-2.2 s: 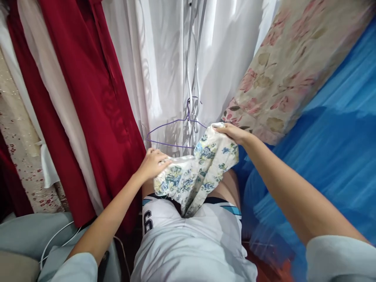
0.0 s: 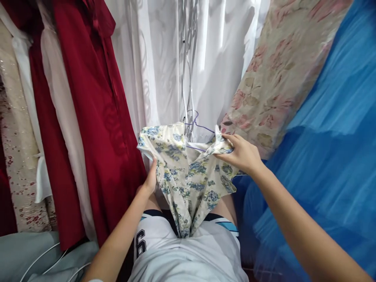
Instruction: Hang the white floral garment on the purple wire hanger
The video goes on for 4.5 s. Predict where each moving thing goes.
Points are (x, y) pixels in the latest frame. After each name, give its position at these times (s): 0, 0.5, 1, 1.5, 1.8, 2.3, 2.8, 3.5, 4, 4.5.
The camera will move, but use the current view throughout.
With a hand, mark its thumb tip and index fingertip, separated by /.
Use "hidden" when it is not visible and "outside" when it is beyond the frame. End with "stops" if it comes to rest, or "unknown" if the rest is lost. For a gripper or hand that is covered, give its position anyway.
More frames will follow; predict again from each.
white floral garment: (187, 174) (191, 181) (190, 184) (195, 179) (192, 176) (194, 176) (195, 181) (195, 182) (195, 182) (192, 175)
left hand: (162, 164)/(166, 162) (169, 204)/(167, 194) (166, 209)/(158, 198) (195, 206)/(197, 210) (197, 211)/(202, 203) (203, 202)/(205, 201) (197, 145)/(198, 150) stops
right hand: (217, 154)/(224, 135) (224, 185)/(220, 186) (195, 192)/(200, 205) (197, 194)/(197, 204) (196, 155)/(197, 162) (201, 141)/(202, 152) (197, 151)/(198, 158) (204, 150)/(208, 159) (198, 148)/(198, 156) (193, 169)/(196, 179)

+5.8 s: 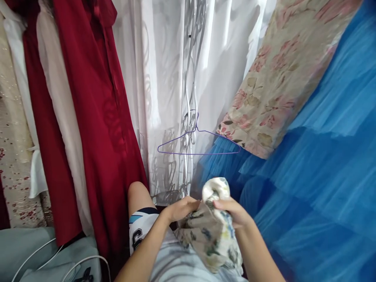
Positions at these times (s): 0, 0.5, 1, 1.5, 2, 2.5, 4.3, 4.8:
white floral garment: hidden (192, 193) (191, 184) (189, 188) (202, 175) (189, 180) (178, 179) (180, 174)

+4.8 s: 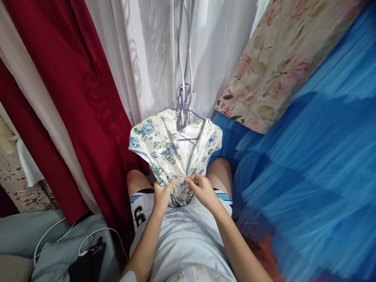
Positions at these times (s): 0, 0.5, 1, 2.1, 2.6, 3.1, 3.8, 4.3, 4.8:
white floral garment: (176, 155) (177, 155) (182, 154) (190, 162) (190, 187) (203, 161) (180, 155) (184, 154) (179, 158)
left hand: (173, 181)/(164, 172) (184, 184)/(184, 187) (179, 171)/(178, 166) (166, 159)/(165, 165) (187, 160)/(188, 153) (188, 166)/(180, 173) (140, 127)/(143, 125) (143, 129)/(147, 129) (138, 128)/(143, 130)
right hand: (186, 180)/(188, 184) (183, 165)/(190, 172) (189, 141)/(189, 147) (193, 152)/(196, 160) (187, 169)/(186, 171) (221, 118)/(221, 121) (201, 124)/(202, 123) (205, 122)/(203, 122) unknown

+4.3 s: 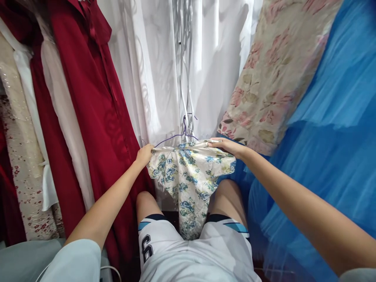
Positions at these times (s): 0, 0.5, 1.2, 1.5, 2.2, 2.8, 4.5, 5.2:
white floral garment: (191, 176) (187, 180) (191, 183) (188, 180) (190, 185) (190, 180) (195, 176) (192, 183)
purple wire hanger: (185, 139) (185, 139) (185, 139) (185, 142) (185, 145) (183, 137) (208, 131) (195, 138)
left hand: (151, 152)/(155, 152) (147, 151)/(151, 152) (152, 157)/(158, 155) (153, 146)/(161, 143) (164, 136)/(165, 141) (164, 135)/(161, 146) (159, 150)/(171, 150) (170, 191)/(169, 187)

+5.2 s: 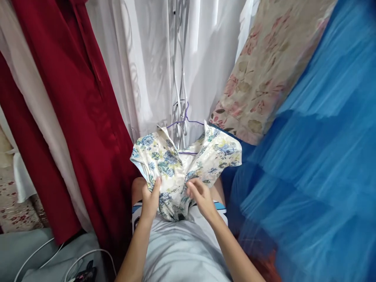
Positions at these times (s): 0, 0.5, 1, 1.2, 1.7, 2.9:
white floral garment: (182, 171) (191, 164) (186, 161) (191, 169) (185, 166) (182, 198)
left hand: (160, 178)/(159, 175) (184, 186)/(180, 180) (187, 197)/(198, 191) (191, 168)/(193, 167) (165, 116)/(168, 120) (190, 157)/(191, 165)
right hand: (192, 183)/(190, 186) (191, 182)/(190, 191) (193, 130)/(190, 130) (191, 130)/(187, 133) (184, 146)/(184, 153) unknown

